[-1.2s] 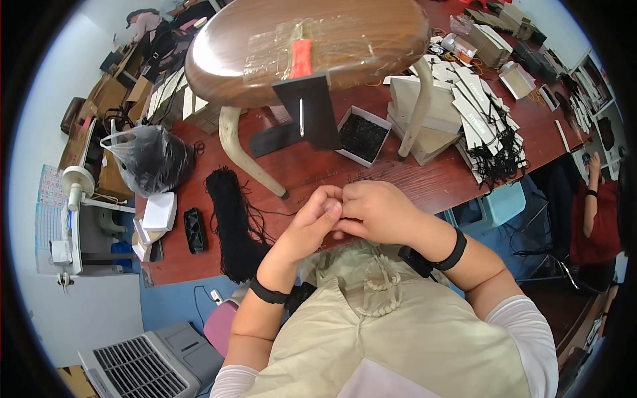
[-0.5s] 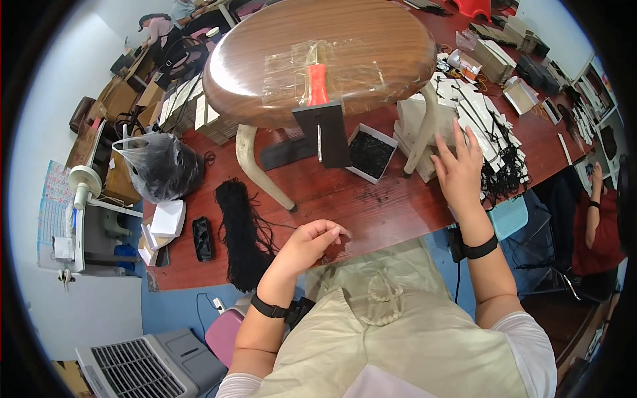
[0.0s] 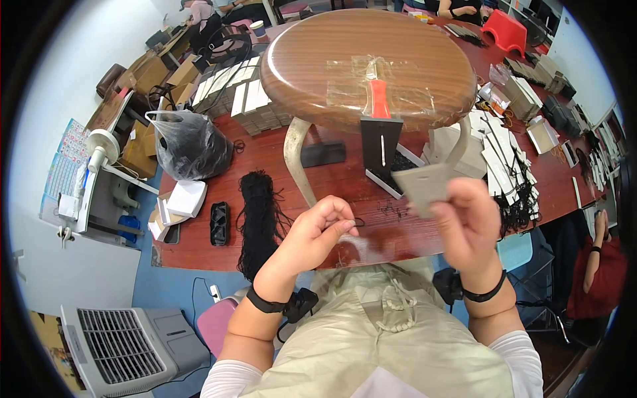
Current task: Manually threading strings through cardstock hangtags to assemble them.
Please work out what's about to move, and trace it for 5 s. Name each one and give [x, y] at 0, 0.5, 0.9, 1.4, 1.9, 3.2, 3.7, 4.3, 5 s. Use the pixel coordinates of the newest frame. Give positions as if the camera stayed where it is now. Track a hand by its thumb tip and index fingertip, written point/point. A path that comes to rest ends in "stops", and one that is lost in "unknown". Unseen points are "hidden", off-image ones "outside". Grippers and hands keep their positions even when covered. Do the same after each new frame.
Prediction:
black string: [354, 222] [393, 172] [376, 155] [365, 170] [366, 167] [387, 181] [332, 224] [355, 233] [388, 227]
grey cardstock hangtag: [426, 188] [392, 157] [394, 155] [403, 162] [395, 165] [365, 198] [340, 227] [368, 233] [375, 225]
black cardstock hangtag: [380, 147] [376, 152] [372, 155] [377, 171] [374, 177] [375, 199] [364, 225] [354, 245] [354, 245]
left hand: [348, 225]/[350, 218] [373, 182]/[365, 168] [366, 168]/[355, 151] [366, 189]/[361, 183] [367, 190]/[365, 186] [351, 207]/[353, 207] [329, 221]/[329, 214] [349, 240]/[348, 237] [386, 225]/[376, 197]
right hand: [437, 200]/[443, 190] [401, 180]/[408, 173] [379, 168]/[406, 148] [386, 193]/[397, 179] [380, 204]/[414, 199] [405, 167]/[402, 177] [412, 202]/[383, 175] [379, 257]/[379, 236] [405, 233]/[404, 227]

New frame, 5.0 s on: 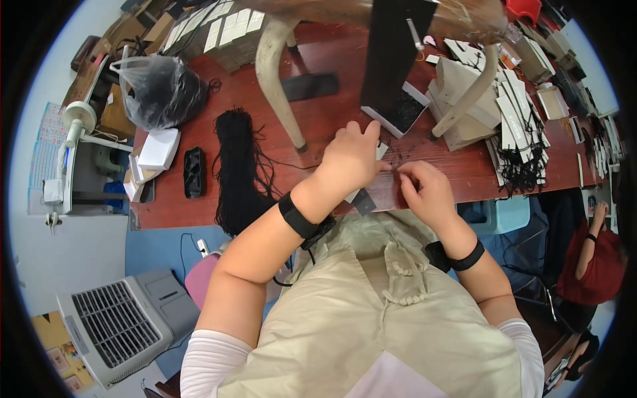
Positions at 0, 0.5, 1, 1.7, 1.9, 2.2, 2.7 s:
black string: [386, 170] [372, 148] [308, 164] [333, 175] [341, 180] [348, 181] [381, 205]
grey cardstock hangtag: [370, 167] [362, 152] [330, 186] [349, 169] [354, 164] [353, 178] [380, 176]
black cardstock hangtag: [359, 197] [359, 197] [370, 201] [414, 99] [407, 88] [398, 81] [420, 35]
left hand: [383, 168]/[371, 135] [370, 158]/[365, 143] [314, 179]/[303, 159] [336, 184]/[329, 189] [339, 203]/[337, 199] [348, 229]/[347, 214] [353, 258]/[363, 254]
right hand: [406, 179]/[405, 172] [379, 205]/[378, 188] [374, 203]/[369, 190] [443, 91]/[443, 54] [435, 75]/[441, 33] [435, 65]/[433, 23] [432, 260]/[455, 144]

